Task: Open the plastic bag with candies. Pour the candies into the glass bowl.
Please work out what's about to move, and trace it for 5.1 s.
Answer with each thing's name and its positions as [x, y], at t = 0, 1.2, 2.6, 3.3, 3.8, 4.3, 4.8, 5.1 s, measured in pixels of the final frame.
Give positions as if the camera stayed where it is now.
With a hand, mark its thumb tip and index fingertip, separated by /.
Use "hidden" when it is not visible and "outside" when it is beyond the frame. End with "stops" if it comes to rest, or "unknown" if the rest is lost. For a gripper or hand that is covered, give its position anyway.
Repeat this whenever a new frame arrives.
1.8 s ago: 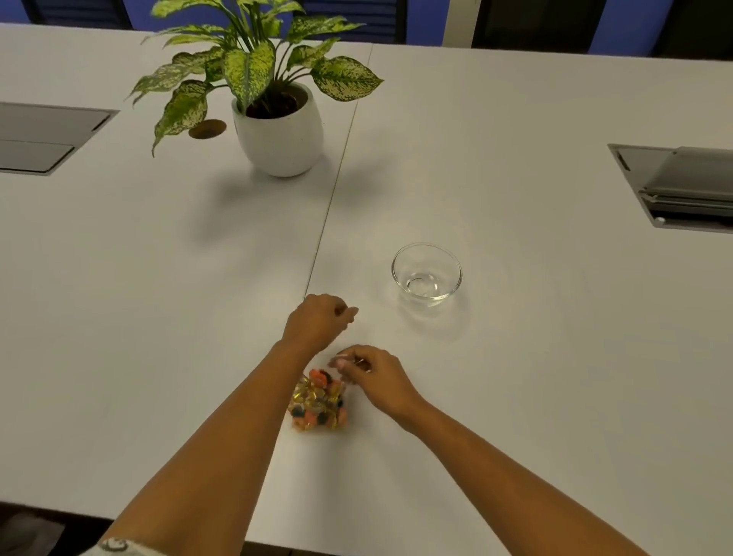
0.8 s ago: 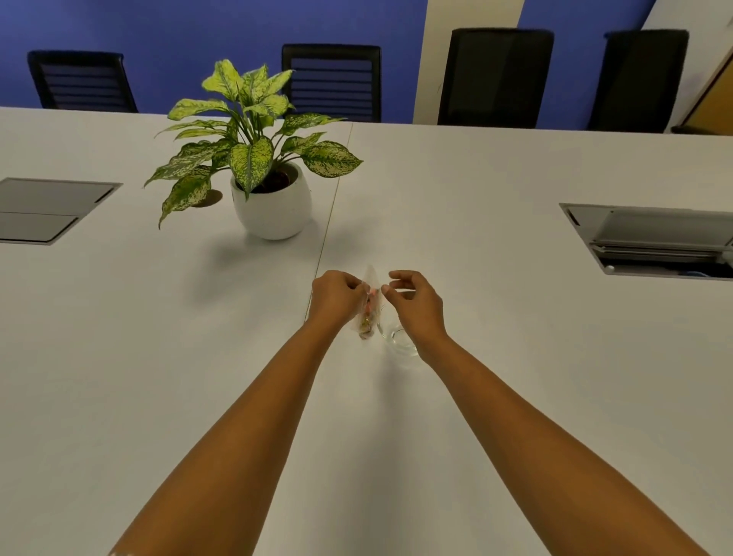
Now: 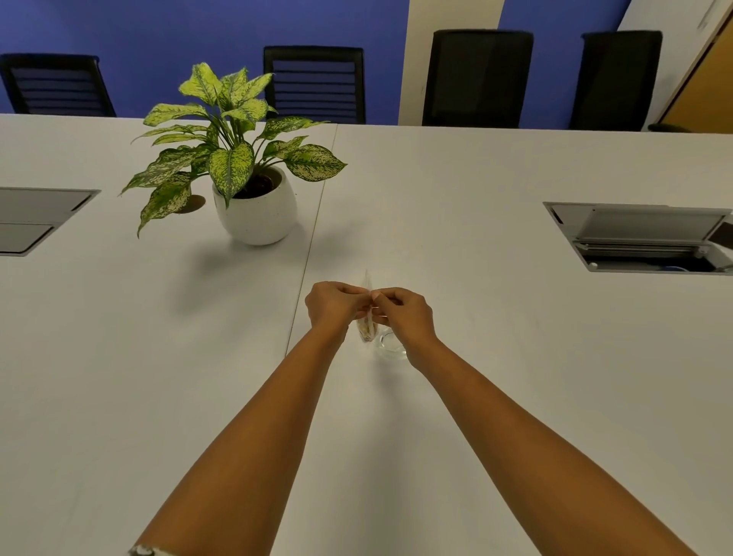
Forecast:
clear plastic bag: [366, 314] [385, 325] [391, 317] [400, 287] [408, 294] [404, 307] stops
orange, black and gold wrapped candies: [366, 327] [384, 334] [388, 321] [398, 291] [417, 297] [412, 309] [411, 308] [401, 324]
left hand: [375, 297]/[367, 297] [382, 289]/[381, 294] [368, 297]/[372, 288] [374, 267]/[386, 252] [374, 281]/[380, 275] [375, 292]/[372, 295] [380, 314]/[374, 311] [382, 317]/[375, 318]
right hand: [378, 294]/[372, 297] [394, 290]/[391, 294] [422, 296]/[410, 296] [411, 297]/[396, 298] [433, 286]/[429, 283] [435, 292]/[429, 285] [436, 286]/[427, 280] [431, 285]/[426, 278]

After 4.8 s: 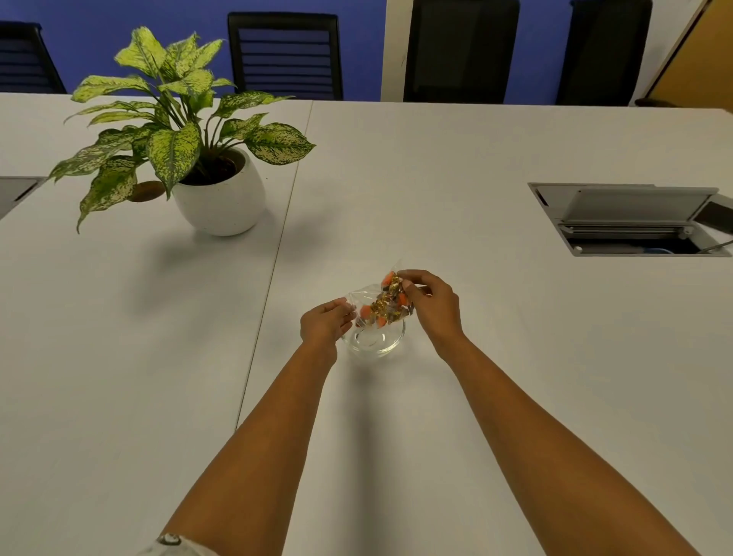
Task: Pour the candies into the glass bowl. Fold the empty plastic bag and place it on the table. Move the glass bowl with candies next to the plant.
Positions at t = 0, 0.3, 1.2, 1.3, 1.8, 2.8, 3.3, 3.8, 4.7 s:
clear plastic bag: [379, 302] [378, 299] [361, 336] [352, 357] [314, 425] [287, 467] [309, 472] stops
orange, black and gold wrapped candies: [386, 303] [376, 321] [368, 329] stops
left hand: [352, 311]/[346, 307] [354, 315]/[348, 314] [314, 308]/[315, 312] [304, 327]/[305, 331] [259, 421]/[265, 405] [223, 474]/[223, 451] [300, 372]/[284, 345] [373, 357]/[346, 305] [375, 360]/[351, 301]
right hand: [411, 281]/[401, 273] [405, 280]/[400, 271] [398, 306]/[393, 306] [389, 327]/[385, 325] [342, 409]/[343, 396] [313, 461]/[303, 438] [348, 368]/[352, 339] [375, 337]/[399, 298] [376, 363]/[389, 304]

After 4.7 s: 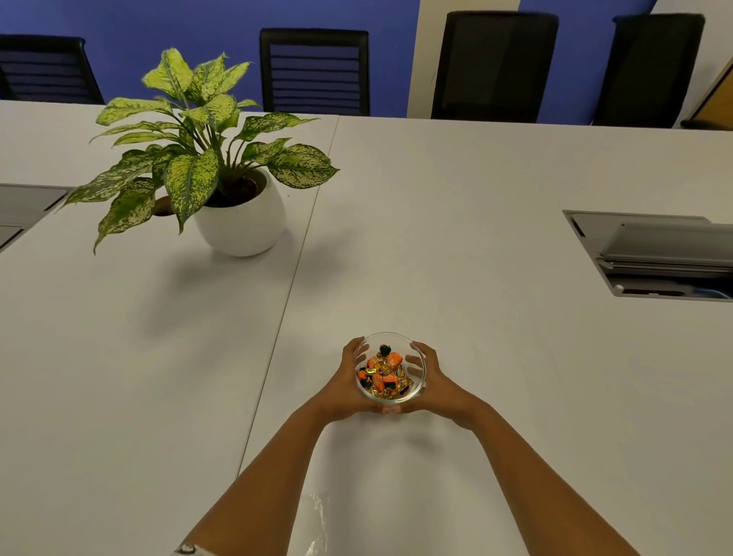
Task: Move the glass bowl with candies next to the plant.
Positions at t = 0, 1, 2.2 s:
small glass bowl: [389, 368] [346, 257] [311, 264]
orange, black and gold wrapped candies: [385, 374] [342, 265] [308, 273]
left hand: [391, 408]/[368, 339] [345, 291]/[319, 235] [310, 289]/[292, 249]
right hand: [391, 413]/[408, 344] [349, 290]/[365, 237] [316, 290]/[324, 248]

